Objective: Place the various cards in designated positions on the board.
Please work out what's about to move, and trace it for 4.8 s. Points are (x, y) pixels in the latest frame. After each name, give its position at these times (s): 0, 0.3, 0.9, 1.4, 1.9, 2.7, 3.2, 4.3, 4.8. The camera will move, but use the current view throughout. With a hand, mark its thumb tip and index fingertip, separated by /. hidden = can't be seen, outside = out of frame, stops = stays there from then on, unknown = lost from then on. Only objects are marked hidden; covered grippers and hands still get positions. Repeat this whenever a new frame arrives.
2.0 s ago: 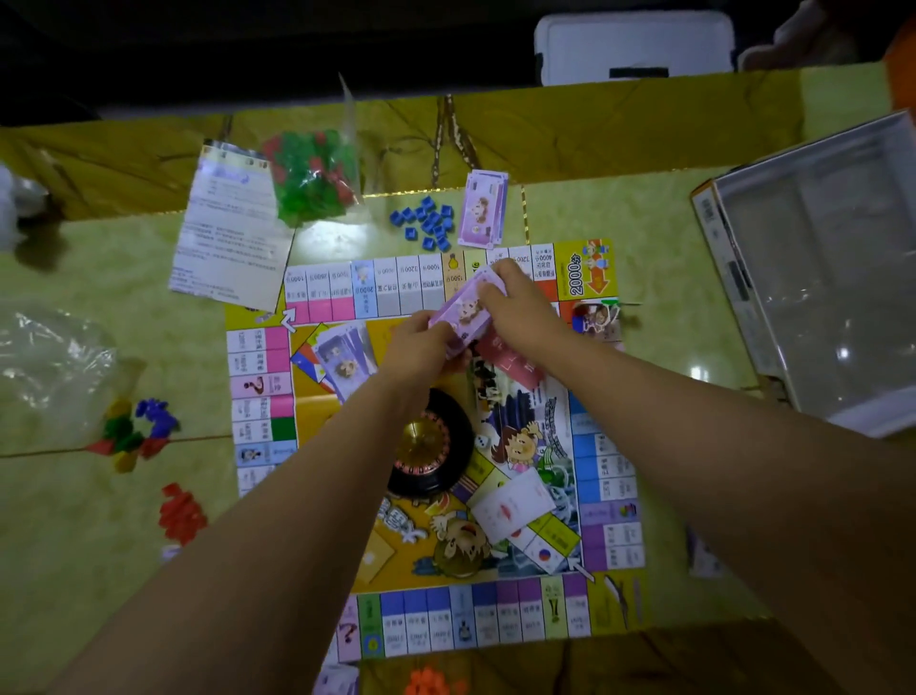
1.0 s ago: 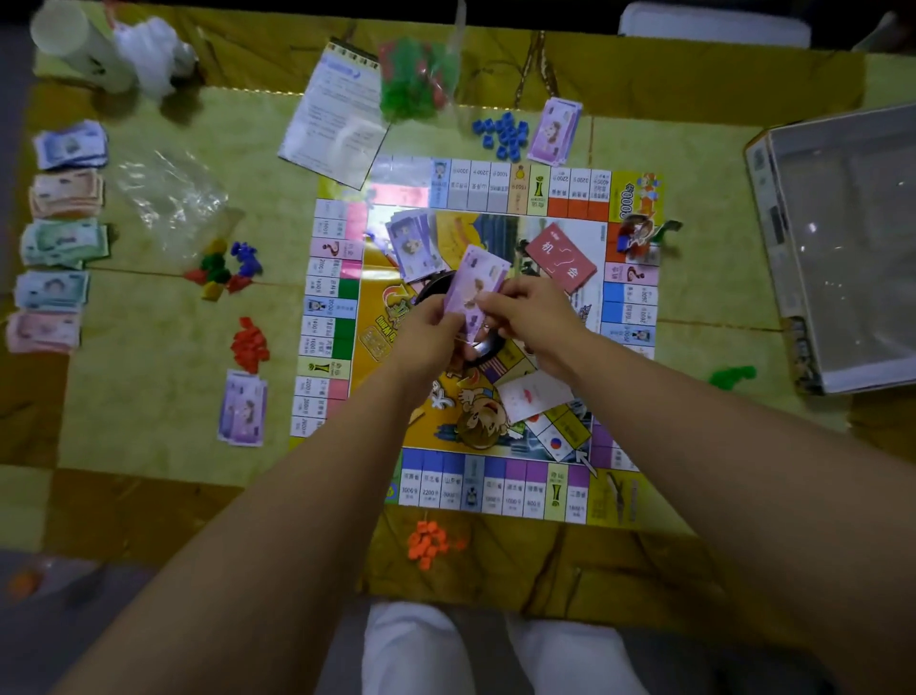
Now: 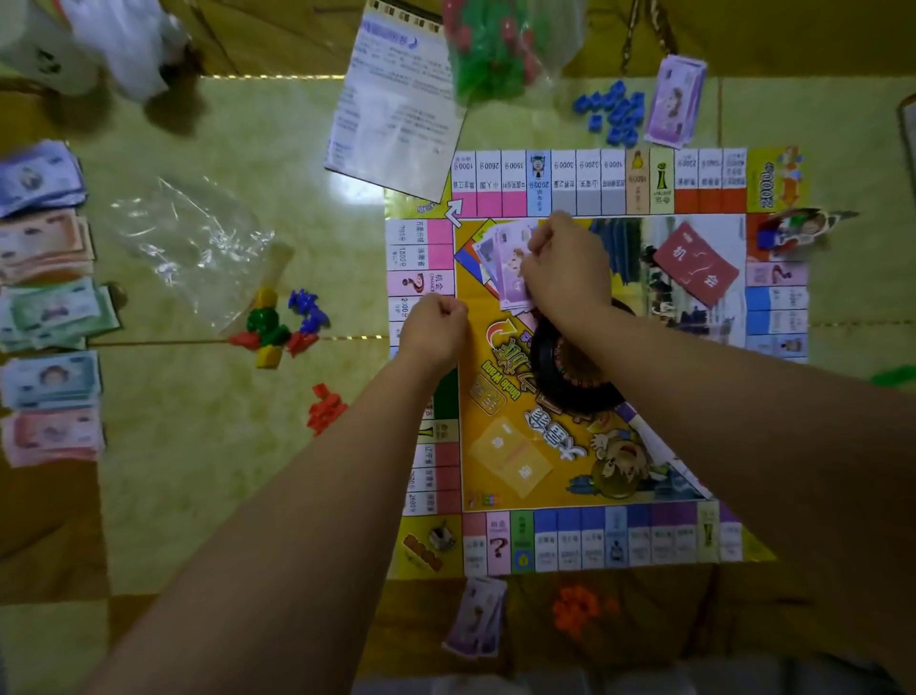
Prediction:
stack of pink play money: (52, 434) (52, 434) (52, 434) (52, 434) (57, 434) (55, 451) (90, 467) (107, 448) (89, 463)
left hand: (459, 306)/(467, 315) (458, 322)/(467, 320) (298, 497)/(304, 490) (164, 538)/(176, 514) (33, 456)/(1, 422) (36, 451)/(40, 437) (34, 471)/(29, 436) (55, 462)/(32, 456) (59, 486)/(59, 477)
right hand: (534, 258)/(535, 252) (516, 288)/(510, 268) (355, 506)/(328, 494) (247, 520)/(257, 506) (78, 465)/(62, 420) (80, 462)/(71, 431) (116, 473)/(116, 466) (115, 458)/(126, 458) (122, 483)/(123, 428)

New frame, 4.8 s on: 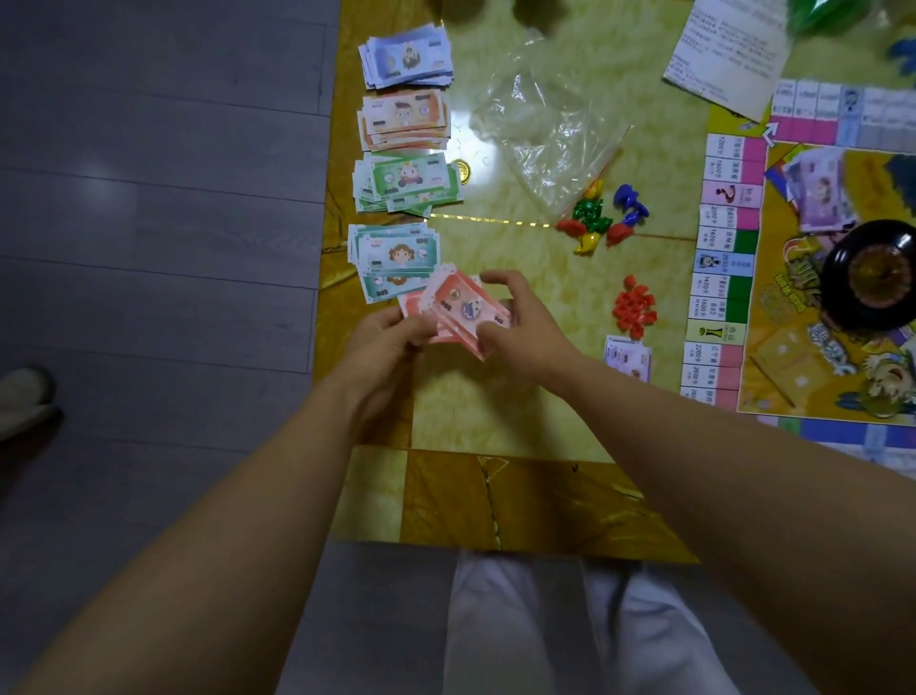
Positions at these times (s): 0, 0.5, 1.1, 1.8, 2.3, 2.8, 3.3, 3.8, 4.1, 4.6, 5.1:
stack of pink play money: (455, 310) (539, 343) (621, 374) (556, 380) (654, 414) (702, 500) (751, 509) outside outside outside outside
pink play banknote: hidden hidden hidden hidden hidden (771, 530) (787, 529) (804, 528) stops
left hand: (437, 323)/(443, 314) (533, 333)/(547, 329) (635, 377)/(650, 372) (575, 372)/(577, 376) (681, 415)/(669, 415) (702, 503)/(720, 502) (765, 505)/(761, 495) outside outside outside outside
right hand: (483, 331)/(479, 284) (564, 366)/(557, 355) (654, 393)/(651, 384) (618, 382)/(660, 370) (680, 429)/(693, 429) (750, 524)/(773, 526) (784, 509)/(775, 513) outside outside outside outside

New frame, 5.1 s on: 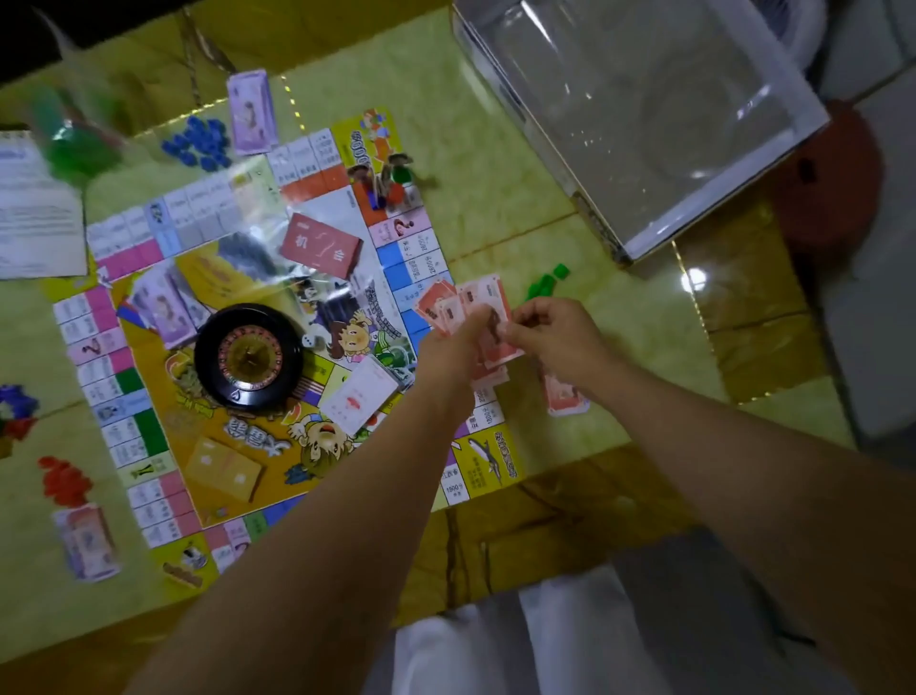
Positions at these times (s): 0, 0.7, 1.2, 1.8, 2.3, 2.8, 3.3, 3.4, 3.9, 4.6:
stack of pink play money: (467, 324) (282, 266) (209, 194) (223, 169) (290, 221) (324, 350) (303, 501) (281, 525) (182, 538) (79, 437)
pink play banknote: (491, 318) (338, 209) (250, 111) stops
left hand: (488, 317)/(490, 322) (291, 262)/(311, 249) (215, 177)/(237, 175) (231, 176)/(248, 189) (266, 227)/(274, 211) (300, 377)/(307, 363) (324, 536)/(289, 491) (292, 552)/(265, 513) (191, 561)/(191, 548) (71, 462)/(87, 450)
right hand: (497, 332)/(507, 328) (349, 217)/(350, 229) (256, 115)/(264, 106) (221, 140)/(200, 132) (298, 206)/(293, 199) (337, 342)/(311, 314) (306, 498)/(287, 483) (287, 519)/(266, 509) (192, 528)/(157, 527) (86, 452)/(90, 447)

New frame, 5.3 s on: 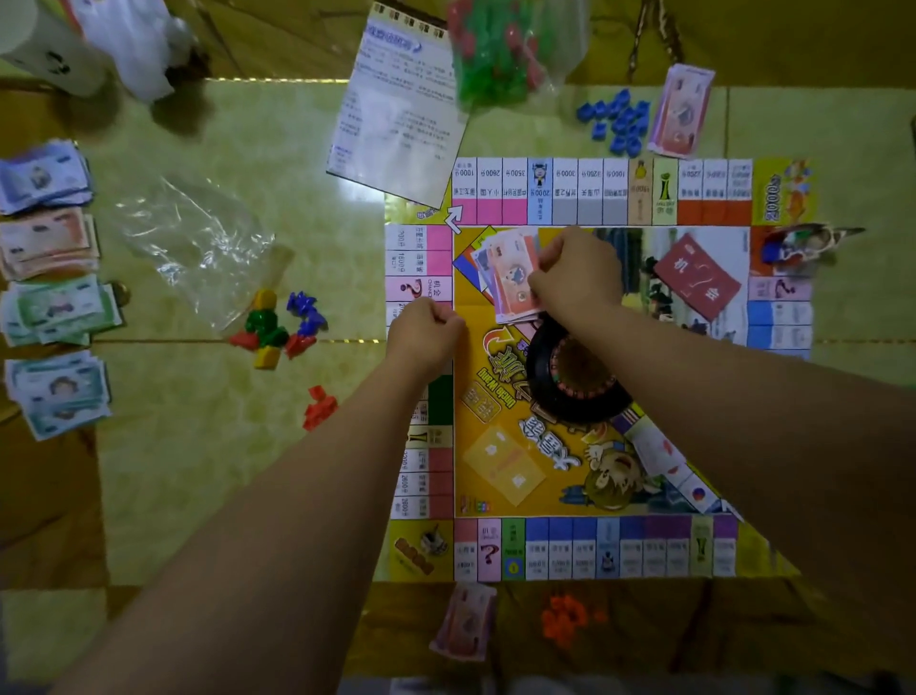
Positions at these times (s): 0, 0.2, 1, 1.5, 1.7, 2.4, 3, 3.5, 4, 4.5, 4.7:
stack of teal play money: (59, 393) (59, 393) (59, 393) (67, 389) (85, 391) (99, 397) (109, 407) (102, 414) (87, 419) (179, 446) (240, 476)
left hand: (455, 317)/(455, 323) (452, 315)/(454, 326) (217, 366)/(234, 353) (49, 420)/(21, 369) (69, 418)/(30, 355) (89, 421)/(57, 383) (99, 429)/(64, 398) (97, 429)/(63, 401) (74, 437)/(93, 417) (177, 461)/(197, 456) (249, 499)/(257, 494)
right hand: (536, 272)/(544, 262) (533, 268)/(547, 256) (281, 373)/(266, 371) (71, 415)/(66, 399) (95, 418)/(92, 405) (104, 413)/(97, 405) (99, 423)/(86, 370) (93, 420)/(81, 383) (80, 415)/(117, 389) (173, 443)/(194, 449) (248, 479)/(269, 483)

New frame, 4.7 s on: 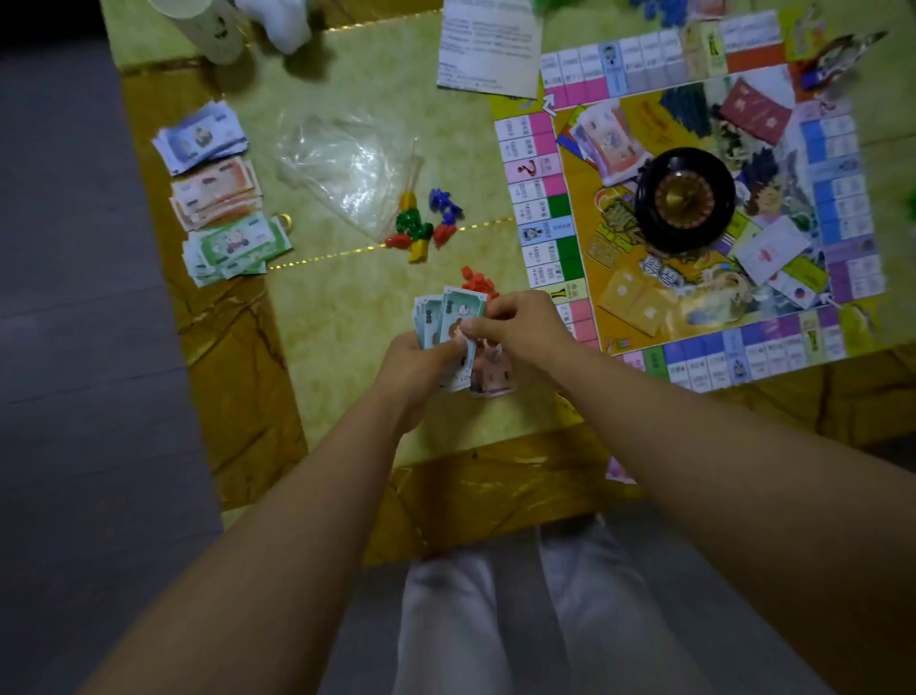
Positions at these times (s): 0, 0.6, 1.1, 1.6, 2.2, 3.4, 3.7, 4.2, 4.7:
stack of teal play money: (444, 335) (456, 381) (555, 392) (617, 447) (640, 442) outside outside (876, 85) (722, 41)
teal play banknote: (462, 330) (505, 360) (490, 353) stops
teal play banknote: hidden hidden hidden hidden hidden hidden hidden (881, 91) outside
left hand: (462, 344)/(470, 338) (455, 381)/(473, 377) (555, 385)/(550, 381) (600, 441)/(623, 442) (635, 435)/(630, 428) outside outside (854, 114)/(873, 116) (715, 49)/(716, 49)
right hand: (460, 326)/(473, 332) (508, 361)/(527, 350) (561, 371)/(566, 371) (660, 433)/(682, 439) (657, 414)/(655, 417) outside outside (886, 100)/(902, 102) outside

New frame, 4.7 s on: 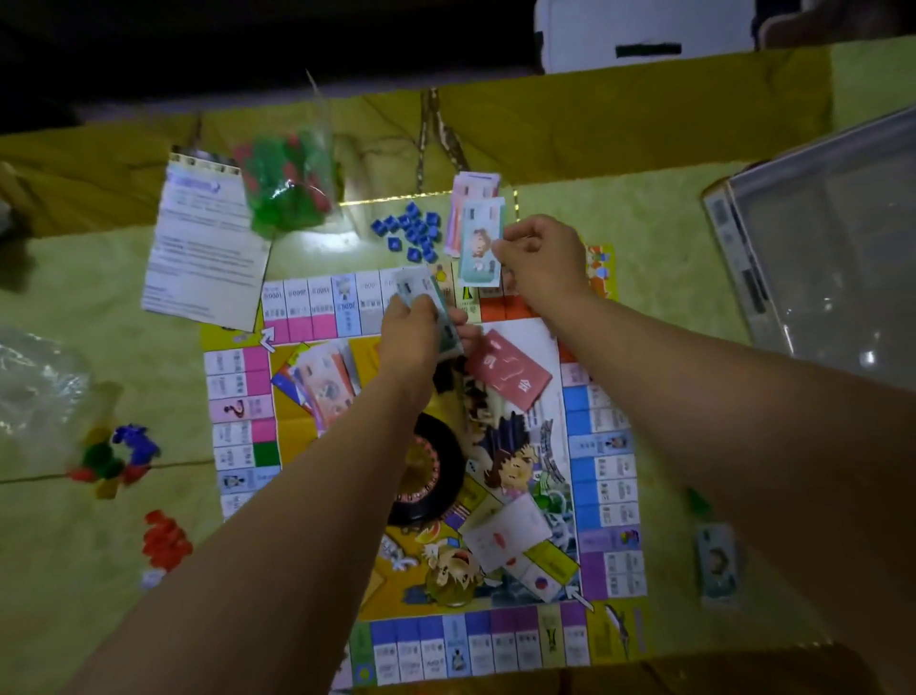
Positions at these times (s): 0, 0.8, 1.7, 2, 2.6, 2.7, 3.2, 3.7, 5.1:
stack of teal play money: (428, 310) (466, 341) (341, 472) (315, 405) (314, 384) (321, 383) (327, 389) stops
teal play banknote: (481, 242) (475, 217) (475, 217) (475, 217) (475, 217) (475, 217) (475, 217) hidden hidden
left hand: (425, 314)/(444, 302) (465, 346)/(477, 360) (347, 498)/(357, 482) (272, 457)/(275, 447) (278, 453)/(282, 434) (279, 454)/(283, 433) (170, 580)/(181, 561) (22, 655)/(31, 638) outside
right hand: (493, 244)/(503, 239) (487, 314)/(480, 315) (358, 463)/(376, 448) (328, 391)/(327, 395) (327, 396)/(318, 386) (327, 400)/(324, 382) (220, 557)/(207, 549) (64, 632)/(74, 617) outside

